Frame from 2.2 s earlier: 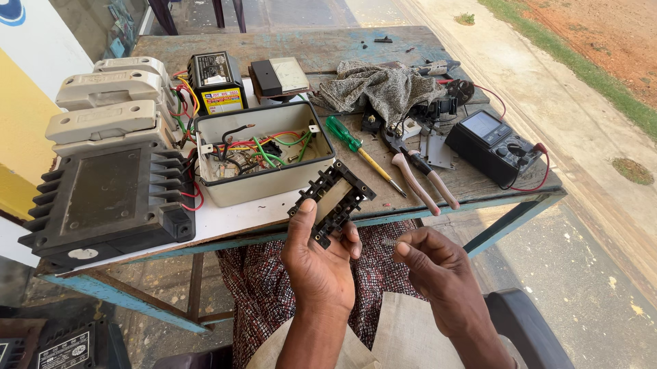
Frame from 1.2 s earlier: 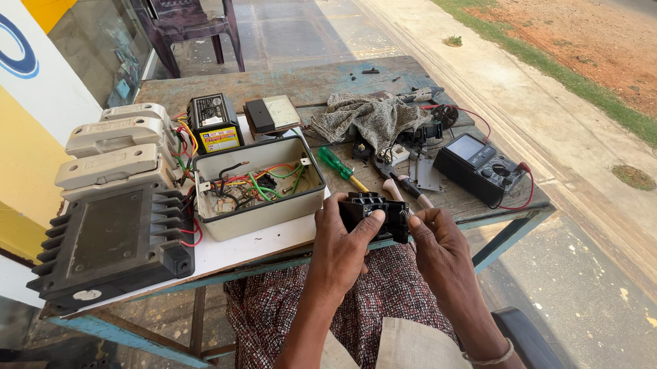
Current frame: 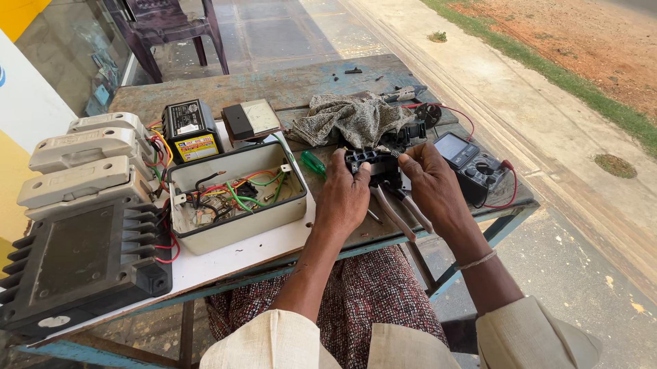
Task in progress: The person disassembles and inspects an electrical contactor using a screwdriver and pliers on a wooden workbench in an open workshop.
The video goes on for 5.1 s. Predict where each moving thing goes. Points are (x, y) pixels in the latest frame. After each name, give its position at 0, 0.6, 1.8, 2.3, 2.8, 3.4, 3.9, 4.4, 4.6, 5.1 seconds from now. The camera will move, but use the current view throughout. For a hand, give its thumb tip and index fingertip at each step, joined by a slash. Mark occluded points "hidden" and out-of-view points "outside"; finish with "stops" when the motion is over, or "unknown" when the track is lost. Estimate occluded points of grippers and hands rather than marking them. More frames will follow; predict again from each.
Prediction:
black contactor housing: (374, 167) (386, 175) (404, 191) stops
small metal spring: (396, 155) (416, 166) (427, 163) (429, 166) (421, 210) (391, 258) (393, 257) (391, 253) (387, 247) (397, 234)
left hand: (365, 165)/(338, 148) (372, 162)/(362, 164) (386, 170)/(379, 189) (398, 165)/(376, 182) (428, 222)/(433, 203) (396, 272)/(400, 263) (385, 269)/(388, 257) (377, 259)/(381, 251) (368, 257)/(372, 249) (392, 271)/(377, 242)
right hand: (401, 154)/(406, 163) (425, 161)/(425, 170) (433, 163)/(442, 172) (436, 167)/(443, 176) (437, 207)/(427, 219) (400, 253)/(385, 274) (403, 256)/(395, 274) (407, 245)/(402, 267) (404, 240)/(399, 266) (412, 232)/(394, 245)

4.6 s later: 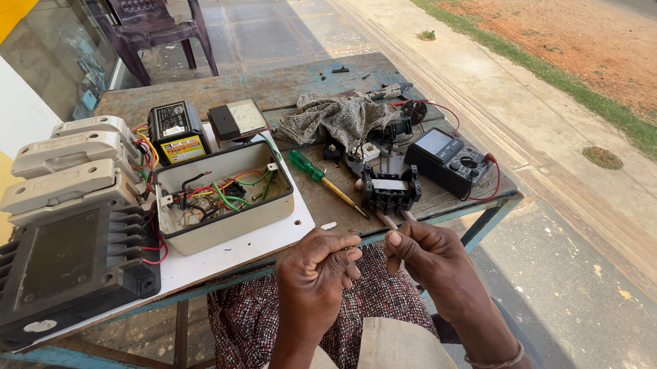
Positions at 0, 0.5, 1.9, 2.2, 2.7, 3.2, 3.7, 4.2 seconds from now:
small metal spring: (374, 241) (384, 229) hidden hidden hidden hidden hidden hidden
left hand: (355, 250)/(359, 243) (379, 263)/(363, 236) (361, 260)/(362, 250) (365, 260)/(364, 252) (361, 261)/(360, 253) (347, 254)/(346, 247) (357, 261)/(356, 248) (357, 261)/(358, 253)
right hand: (390, 233)/(387, 259) (399, 226)/(381, 239) (379, 243)/(372, 264) (375, 247)/(369, 268) (375, 244)/(372, 266) (383, 233)/(382, 256) (365, 243)/(361, 263) (365, 252)/(358, 264)

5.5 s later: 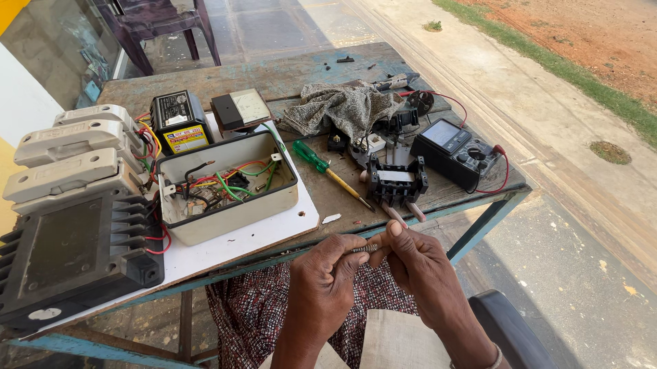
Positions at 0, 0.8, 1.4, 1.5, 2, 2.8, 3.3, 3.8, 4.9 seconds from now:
left hand: (366, 256)/(365, 246) (355, 247)/(353, 244) (359, 251)/(356, 240) (361, 250)/(358, 239) (355, 249)/(356, 241) (354, 248)/(352, 238) (357, 248)/(357, 236) (373, 261)/(373, 245) (368, 248)/(370, 240)
right hand: (387, 230)/(372, 255) (379, 233)/(376, 253) (390, 226)/(369, 251) (391, 221)/(367, 250) (377, 232)/(373, 252) (383, 226)/(361, 250) (386, 228)/(362, 244) (385, 242)/(359, 256) (432, 208)/(382, 216)

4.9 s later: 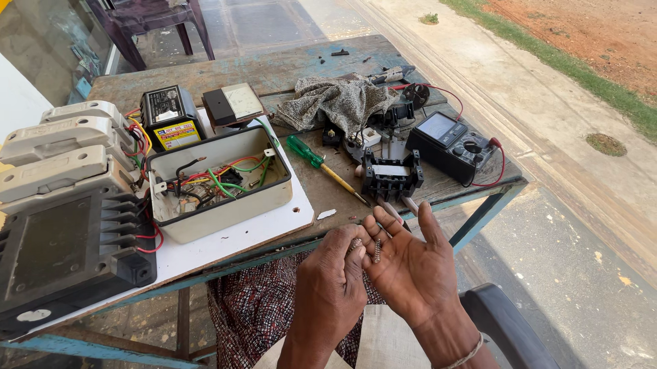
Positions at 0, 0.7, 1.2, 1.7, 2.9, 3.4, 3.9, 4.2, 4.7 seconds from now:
small metal spring: (377, 251) (365, 246) (371, 252) (373, 251) hidden hidden hidden hidden hidden
small metal spring: (355, 244) hidden hidden hidden (349, 241) (352, 237) (364, 224) (379, 204) (404, 144)
left hand: (362, 245)/(364, 236) (365, 251)/(371, 260) (362, 246)/(372, 264) (368, 251)/(375, 262) (369, 237)/(375, 235) (369, 236)/(373, 233) (373, 228)/(374, 202) (389, 205)/(369, 162) (396, 182)/(371, 127)
right hand: (428, 204)/(377, 212) (370, 266)/(359, 224) (368, 259)/(366, 239) (382, 254)/(374, 242) (396, 169)/(399, 159) (391, 178)/(392, 167) (401, 163)/(398, 148) (383, 202)/(378, 192) (412, 142)/(407, 131)

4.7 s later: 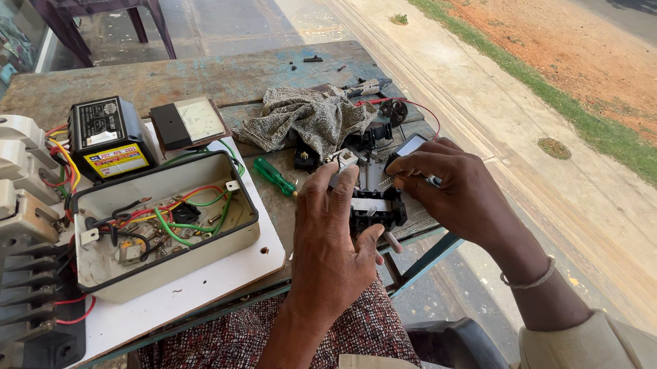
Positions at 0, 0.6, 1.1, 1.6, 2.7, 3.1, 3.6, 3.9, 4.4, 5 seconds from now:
black contactor housing: (374, 210) (378, 212) (376, 213) (379, 216) (381, 222) (380, 224) (378, 220) stops
small metal spring: (387, 182) (371, 190) (369, 193) (373, 194) (373, 194) (373, 194) (373, 194) hidden hidden hidden
white contactor coil with black leads: (343, 160) (343, 160) (343, 160) (343, 160) (343, 160) (357, 153) (411, 167) (387, 216) (372, 283) (356, 336)
left hand: (379, 228)/(352, 169) (385, 227)/(361, 173) (380, 221)/(359, 167) (373, 225)/(352, 171) (370, 229)/(358, 186) (371, 229)/(358, 186) (374, 217)/(346, 165) (401, 218)/(384, 188) (401, 308)/(389, 264) (346, 320)/(370, 303)
right hand: (397, 184)/(391, 170) (378, 191)/(368, 179) (379, 196)/(366, 181) (380, 189)/(373, 176) (353, 167)/(340, 149) (353, 162)/(353, 135) (423, 173)/(416, 164) (400, 238)/(400, 202) (433, 314)/(414, 282) (398, 345)/(408, 328)

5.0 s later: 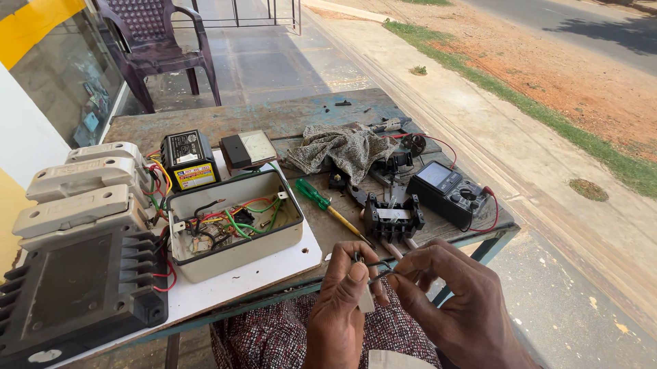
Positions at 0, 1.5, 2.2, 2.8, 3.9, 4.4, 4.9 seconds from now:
white contactor coil with black leads: (363, 287) (355, 295) (355, 297) (353, 299) (352, 298) (388, 282) (459, 204)
left hand: (355, 262)/(375, 260) (347, 257)/(365, 267) (344, 255)/(364, 261) (337, 256)/(370, 266) (327, 253)/(364, 255) (343, 251)/(375, 243) (376, 228)/(347, 170)
right hand: (395, 287)/(403, 275) (377, 275)/(373, 264) (372, 289)/(363, 274) (384, 275)/(370, 267) (372, 301)/(370, 264) (382, 293)/(387, 270) (447, 192)/(457, 192)

